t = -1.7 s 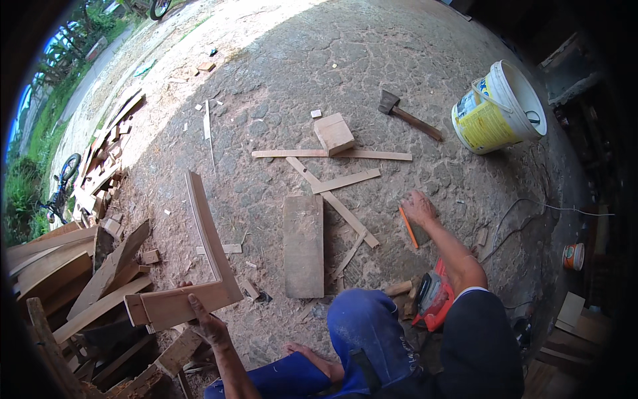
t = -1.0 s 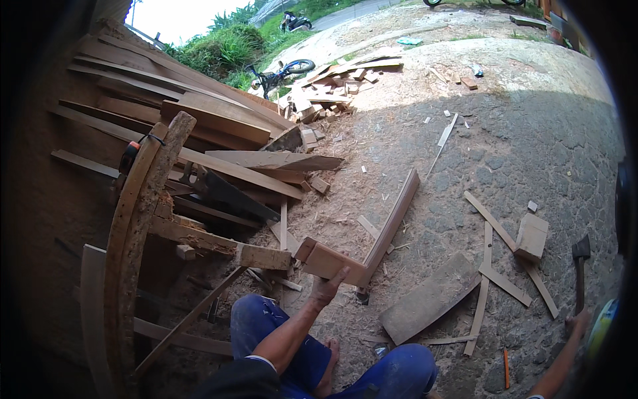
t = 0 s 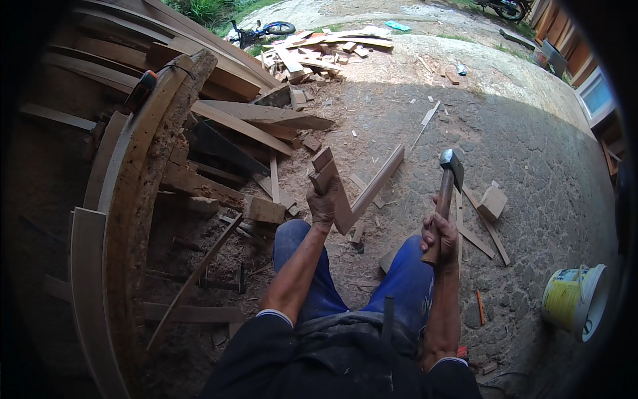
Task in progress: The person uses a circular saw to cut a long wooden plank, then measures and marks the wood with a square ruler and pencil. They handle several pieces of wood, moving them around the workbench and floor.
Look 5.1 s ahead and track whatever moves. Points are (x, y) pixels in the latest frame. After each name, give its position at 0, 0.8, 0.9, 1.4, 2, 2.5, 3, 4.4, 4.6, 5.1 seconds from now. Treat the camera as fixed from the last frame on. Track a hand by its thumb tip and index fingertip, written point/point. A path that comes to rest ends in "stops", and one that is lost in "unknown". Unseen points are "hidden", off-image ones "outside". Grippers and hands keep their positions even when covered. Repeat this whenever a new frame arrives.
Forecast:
hatchet with wooden handle: (447, 190) (379, 188) (361, 202) (362, 205) (387, 217) (385, 226) (391, 223) stops
short wooden rail with tenons: (332, 190) (328, 169) (335, 168) (334, 165) (298, 183) (319, 208) (344, 217) (355, 214) stops
short grooved wooden stile: (375, 186) (362, 188) (379, 181) (382, 182) (382, 200) stops
left hand: (336, 180)/(333, 180) (333, 156)/(327, 158) (333, 155)/(328, 158) (330, 148)/(326, 150) (257, 159)/(266, 162) (296, 178)/(302, 180) (339, 204)/(328, 198) (314, 239)/(302, 223) (314, 240)/(301, 223) (310, 243)/(298, 226)
right hand: (435, 219)/(433, 209) (373, 223)/(384, 196) (370, 229)/(376, 202) (370, 240)/(377, 215) (374, 232)/(379, 232) (371, 228)/(375, 225) (362, 229)/(356, 234) (366, 223)/(363, 228) stops

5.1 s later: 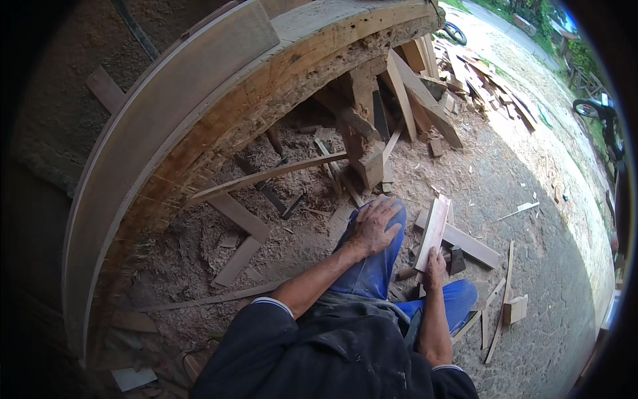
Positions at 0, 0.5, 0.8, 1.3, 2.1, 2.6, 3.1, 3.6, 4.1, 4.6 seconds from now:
short wooden rail with tenons: (433, 233) (431, 231) (431, 228) (448, 228) (450, 253) (402, 23) (339, 35) (337, 38) outside hidden
long wooden frame with cross rails: (120, 103) (120, 103) (120, 103) (120, 103) (120, 103) (120, 103) (120, 103) (120, 103) (120, 103) (92, 170)
left hand: (398, 228)/(397, 206) (395, 228)/(394, 206) (395, 227)/(394, 205) (378, 256)/(383, 232) (354, 314)/(358, 294) (116, 241)/(91, 167) (163, 242)/(150, 209) (165, 250)/(153, 213) (179, 245)/(160, 212) (186, 224)/(167, 199)
right hand: (433, 248)/(426, 250) (430, 245)/(424, 248) (431, 242)/(424, 245) (448, 248)/(439, 250) (448, 295)/(437, 294) (467, 93)/(469, 90) (372, 59)/(381, 62) (376, 63)/(387, 52) (151, 65)/(157, 60) (129, 100)/(147, 89)

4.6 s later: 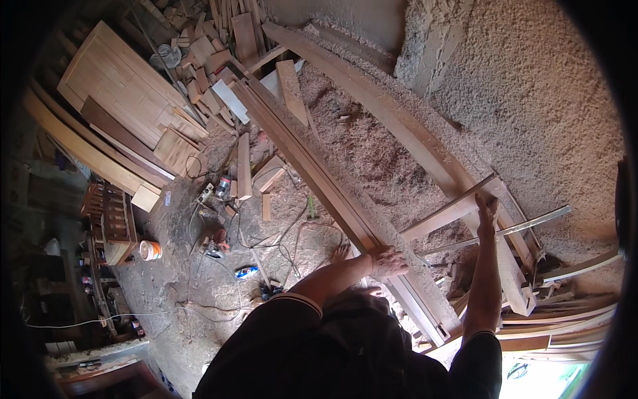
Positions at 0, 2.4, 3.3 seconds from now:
long wooden frame with cross rails: (429, 145) (400, 108) (383, 85)
left hand: (386, 280)/(398, 269) (395, 85)/(399, 82) (375, 65)/(383, 66)
right hand: (479, 194)/(490, 192) (509, 322)/(509, 308) (479, 305)/(474, 296)

